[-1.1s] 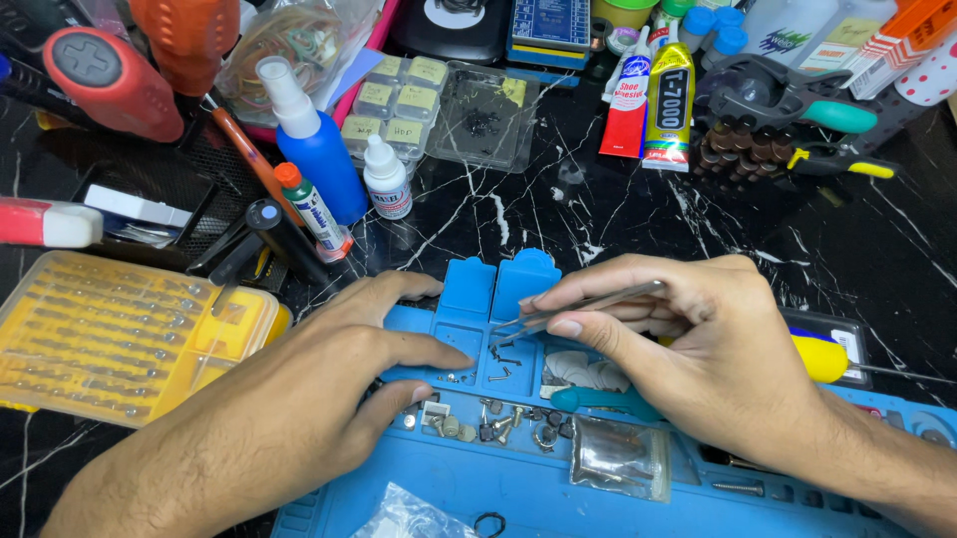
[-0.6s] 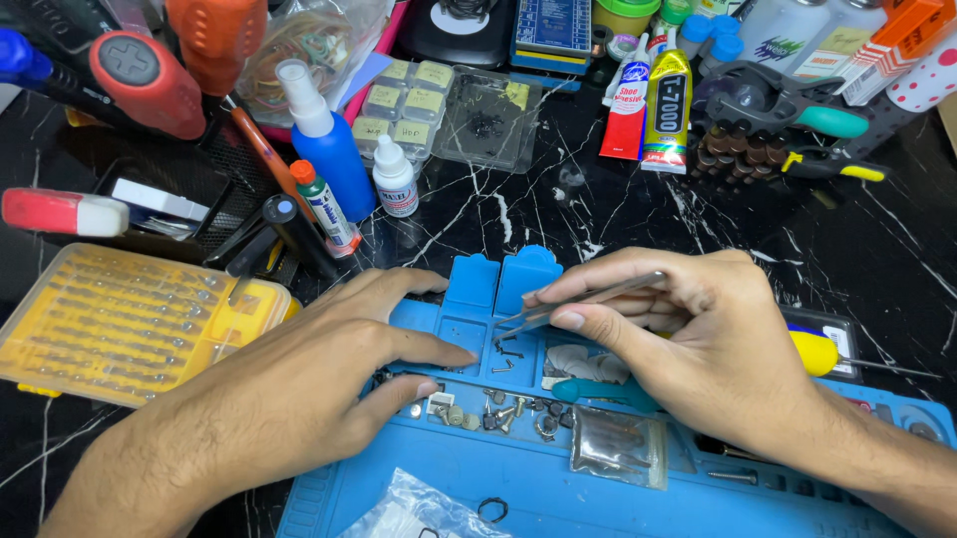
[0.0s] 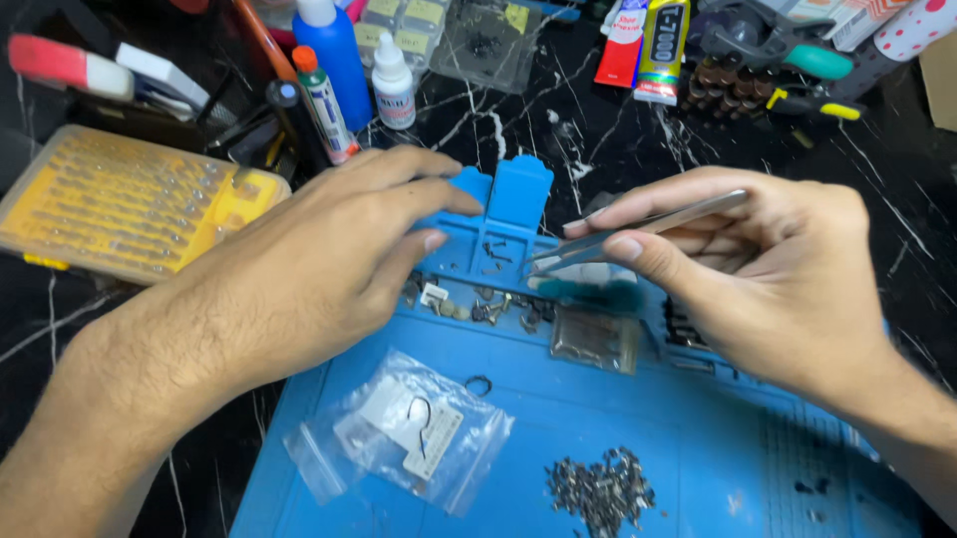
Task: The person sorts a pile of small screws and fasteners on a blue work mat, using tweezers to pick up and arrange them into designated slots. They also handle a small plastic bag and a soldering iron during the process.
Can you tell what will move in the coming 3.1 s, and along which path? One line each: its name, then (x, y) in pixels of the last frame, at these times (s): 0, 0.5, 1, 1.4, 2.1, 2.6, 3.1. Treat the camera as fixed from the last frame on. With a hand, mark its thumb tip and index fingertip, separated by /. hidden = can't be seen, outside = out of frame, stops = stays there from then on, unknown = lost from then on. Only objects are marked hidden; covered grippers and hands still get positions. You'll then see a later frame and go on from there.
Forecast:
metal tweezers: (637, 230) (736, 471) (723, 525) (694, 529) outside (693, 530) (700, 523)
left hand: (436, 239)/(470, 202) (540, 447)/(561, 407) outside outside outside stops
right hand: (601, 248)/(594, 223) (708, 493)/(695, 441) outside/(702, 512) outside/(671, 525) outside/(672, 534) outside/(674, 524) (673, 537)/(685, 522)

